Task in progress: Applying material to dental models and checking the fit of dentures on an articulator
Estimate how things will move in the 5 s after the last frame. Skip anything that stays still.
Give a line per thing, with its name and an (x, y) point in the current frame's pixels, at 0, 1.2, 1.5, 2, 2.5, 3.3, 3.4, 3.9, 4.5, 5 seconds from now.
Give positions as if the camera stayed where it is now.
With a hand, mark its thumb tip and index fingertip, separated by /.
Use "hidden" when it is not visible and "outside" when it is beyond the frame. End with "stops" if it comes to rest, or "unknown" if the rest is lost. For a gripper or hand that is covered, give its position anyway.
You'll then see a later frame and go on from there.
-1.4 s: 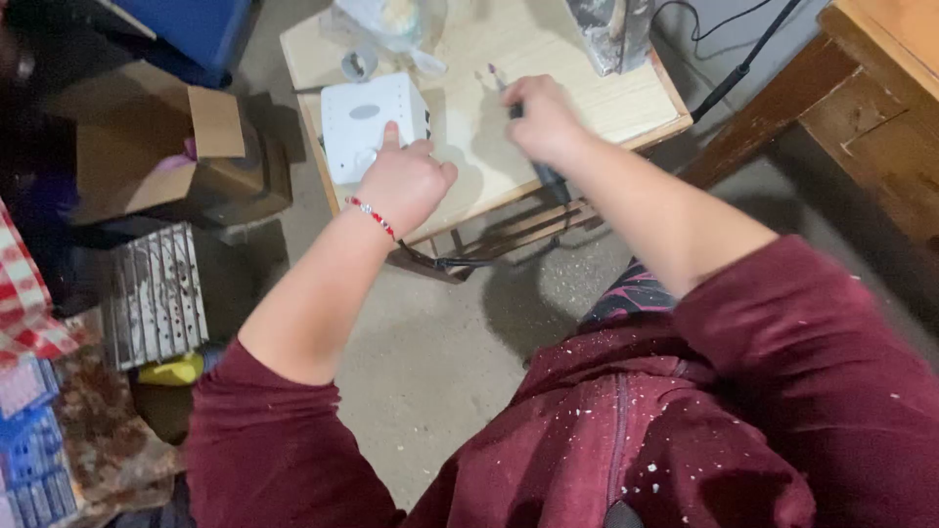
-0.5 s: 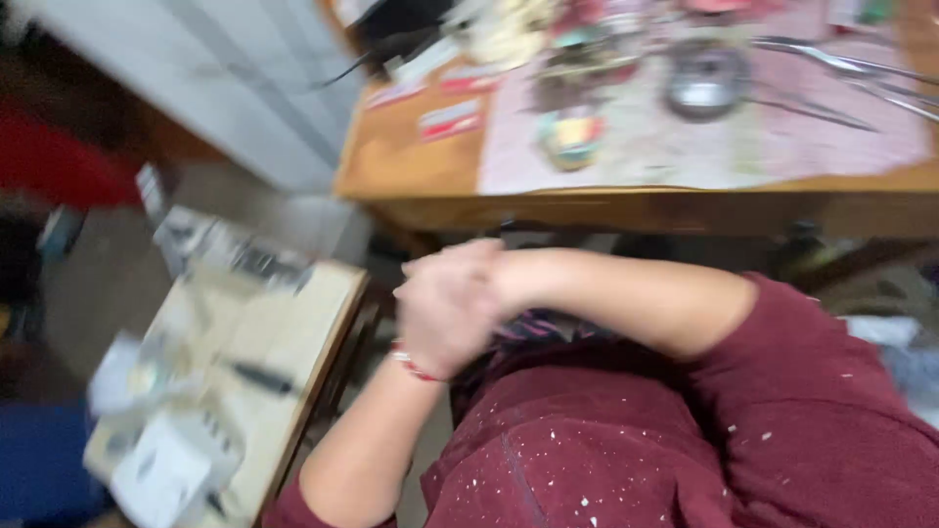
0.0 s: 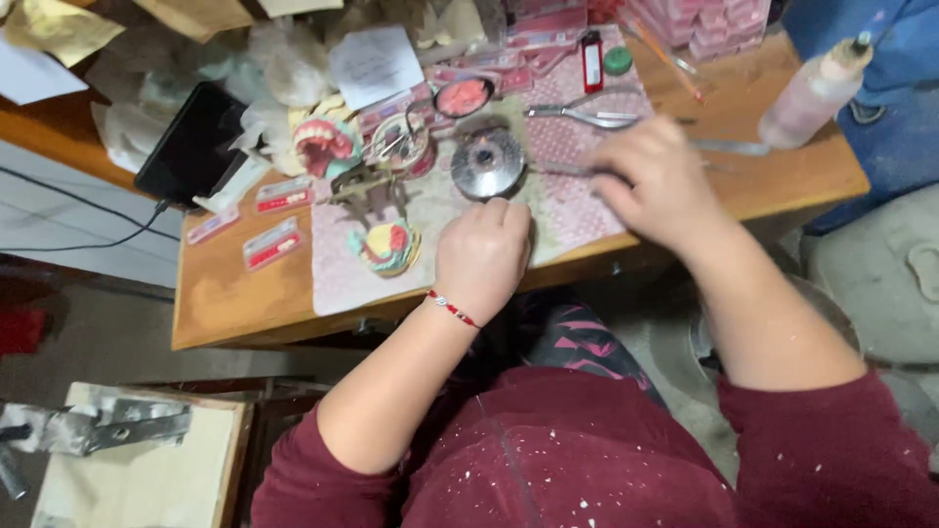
brass articulator with denture models: (364, 198) (413, 174) (417, 170) (415, 179) (444, 227) (443, 238) (444, 237) (436, 233) stops
metal wax spatula: (590, 172) (572, 168) (569, 155) (580, 117) (578, 123) (578, 119) (575, 118) (573, 120) (567, 122) (578, 119)
left hand: (512, 230)/(511, 233) (402, 143)/(376, 74) (392, 132)/(376, 83) (381, 127)/(375, 101) (455, 156)/(469, 132) (476, 190)/(485, 189) (476, 190)/(487, 190) (473, 189)/(479, 195) stops
right hand: (589, 178)/(587, 167) (592, 161)/(577, 199) (588, 155)/(574, 194) (609, 117)/(583, 120) (610, 123)/(583, 121) (610, 133)/(594, 127) (607, 136)/(592, 128) (609, 132)/(585, 130) (598, 139)/(586, 130) (602, 137)/(587, 130)

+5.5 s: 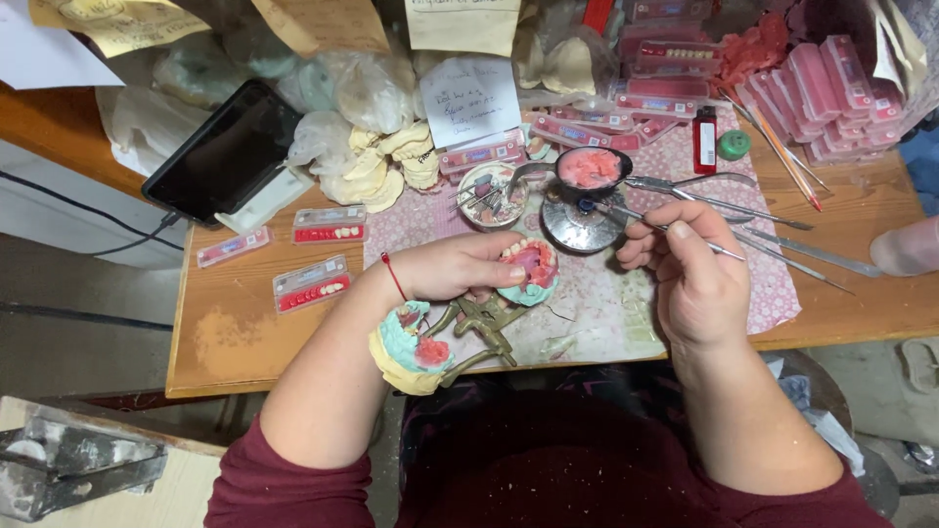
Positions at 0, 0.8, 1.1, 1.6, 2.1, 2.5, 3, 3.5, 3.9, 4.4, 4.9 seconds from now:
metal wax spatula: (672, 230) (676, 231) (676, 233) (620, 313) (619, 316) (616, 312) (696, 238) (684, 205) (661, 203) (671, 209) (667, 209)
right hand: (676, 227)/(655, 217) (680, 227)/(657, 216) (677, 226)/(655, 215) (633, 329)/(599, 307) (629, 329)/(596, 309) (629, 323)/(598, 309) (710, 241)/(687, 226) (692, 197)/(671, 193) (668, 202)/(644, 188) (679, 210)/(658, 195) (676, 211)/(659, 196)

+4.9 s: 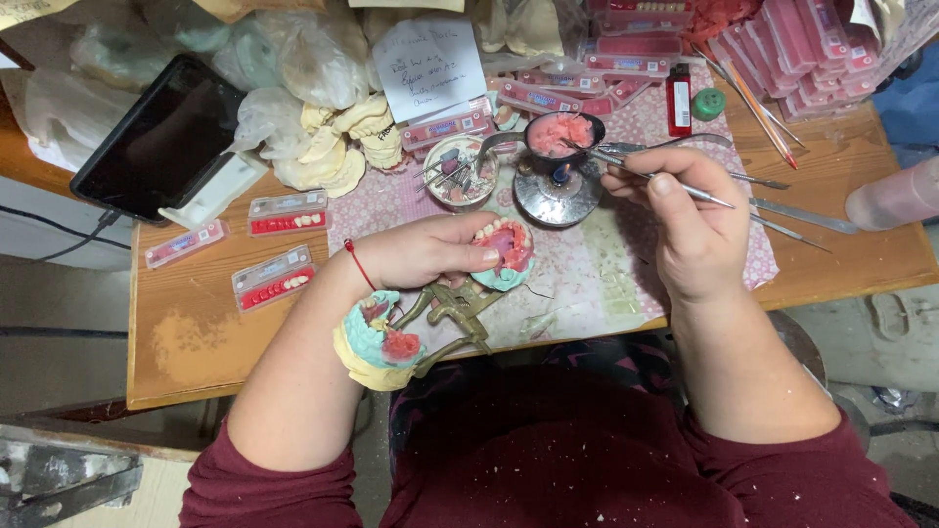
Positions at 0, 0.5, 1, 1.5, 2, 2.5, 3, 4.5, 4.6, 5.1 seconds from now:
metal wax spatula: (647, 175) (651, 173) (648, 173) (647, 164) (645, 177) (629, 259) (621, 287) (623, 288) (647, 272) (679, 188)
right hand: (657, 177)/(638, 162) (665, 172)/(639, 158) (664, 172)/(637, 157) (681, 166)/(643, 152) (673, 175)/(642, 167) (661, 260)/(625, 255) (644, 274)/(616, 266) (633, 296)/(608, 288) (653, 279)/(624, 267) (681, 185)/(665, 175)

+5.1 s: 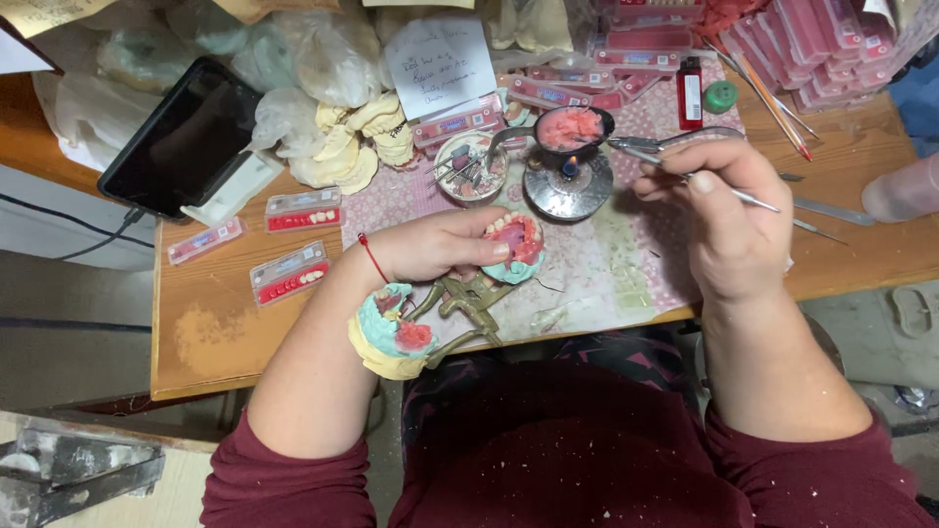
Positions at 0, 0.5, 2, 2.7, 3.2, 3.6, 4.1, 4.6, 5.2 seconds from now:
brass articulator with denture models: (459, 296) (459, 296) (458, 298) (479, 308) (504, 264) (503, 270) (497, 284) (483, 294) (478, 304)
metal wax spatula: (690, 176) (676, 199) (689, 211) (692, 219) (703, 221) (684, 220) (692, 283) stops
left hand: (507, 255)/(520, 252) (509, 254)/(518, 253) (516, 249)/(525, 243) (481, 244)/(483, 199) (466, 223)/(432, 179) (466, 242)/(428, 205) (473, 255)/(430, 216) (482, 274)/(441, 224) (487, 287)/(442, 232)
right hand: (691, 173)/(675, 164) (679, 204)/(674, 193) (675, 217)/(669, 204) (676, 217)/(680, 204) (683, 213)/(686, 196) (682, 207)/(691, 192) (484, 237)/(475, 212) (466, 280)/(463, 250) (476, 297)/(467, 250)

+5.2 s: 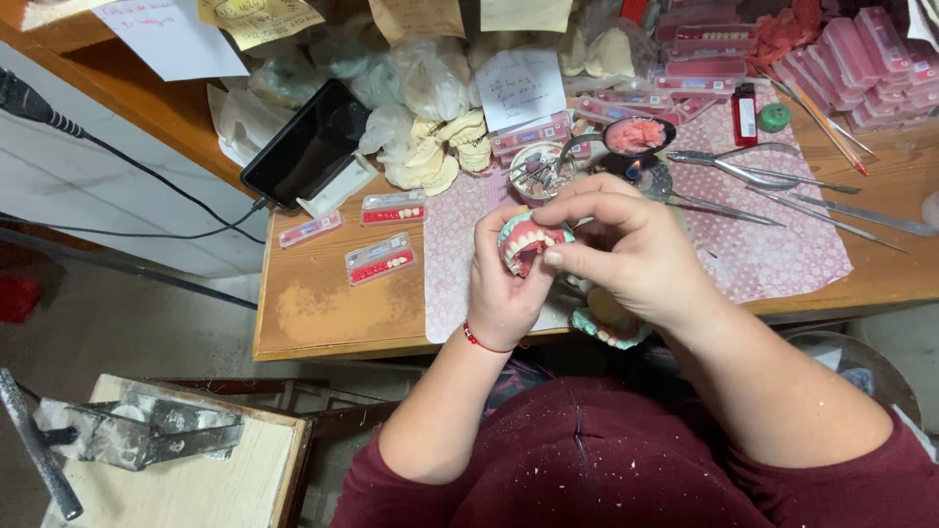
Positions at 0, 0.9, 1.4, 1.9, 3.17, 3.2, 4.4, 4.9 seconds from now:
brass articulator with denture models: (546, 268) (550, 269) (542, 266) (541, 257) (547, 262) (546, 262) (580, 278) (574, 288)
left hand: (553, 257)/(516, 212) (555, 259)/(522, 217) (547, 255)/(515, 212) (547, 252)/(514, 211) (520, 234)/(490, 199) (517, 231)/(487, 197) (599, 331)/(571, 233) (599, 326)/(565, 247)
right hand: (546, 256)/(541, 218) (551, 252)/(553, 237) (541, 246)/(544, 232) (544, 241)/(546, 232) (634, 246)/(626, 190) (648, 248)/(632, 198) (585, 331)/(593, 227) (591, 329)/(602, 293)

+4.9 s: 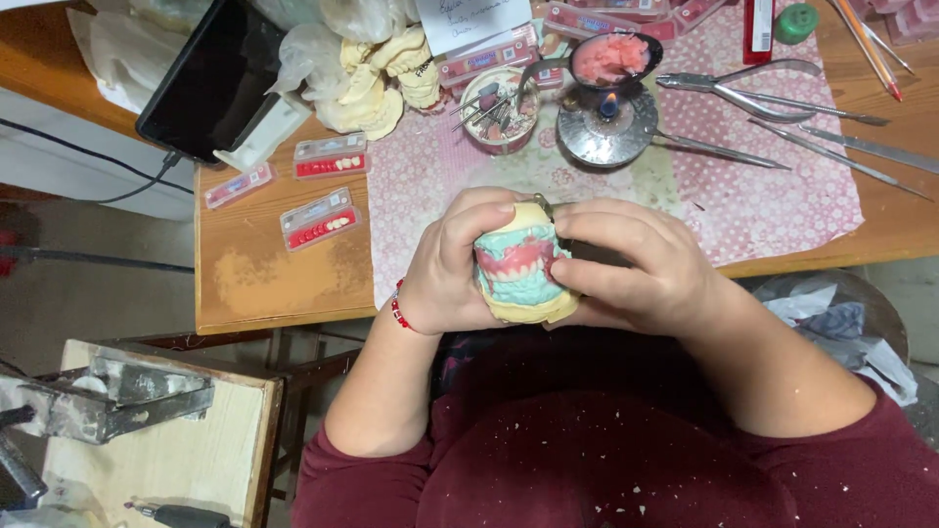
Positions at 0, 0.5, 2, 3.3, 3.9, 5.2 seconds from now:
brass articulator with denture models: (522, 264) (520, 269) (522, 252) (516, 251) (495, 263) (478, 249)
metal wax spatula: (716, 150) (716, 150) (716, 150) (716, 150) (716, 150) (759, 190)
left hand: (555, 304)/(510, 216) (552, 308)/(509, 220) (555, 286)/(514, 205) (541, 288)/(499, 194) (510, 319)/(459, 206) (476, 325)/(444, 172)
right hand: (542, 312)/(552, 274) (556, 308)/(550, 276) (553, 283)/(553, 243) (631, 194)/(666, 213) (626, 202)/(627, 234) (728, 169)/(753, 155)

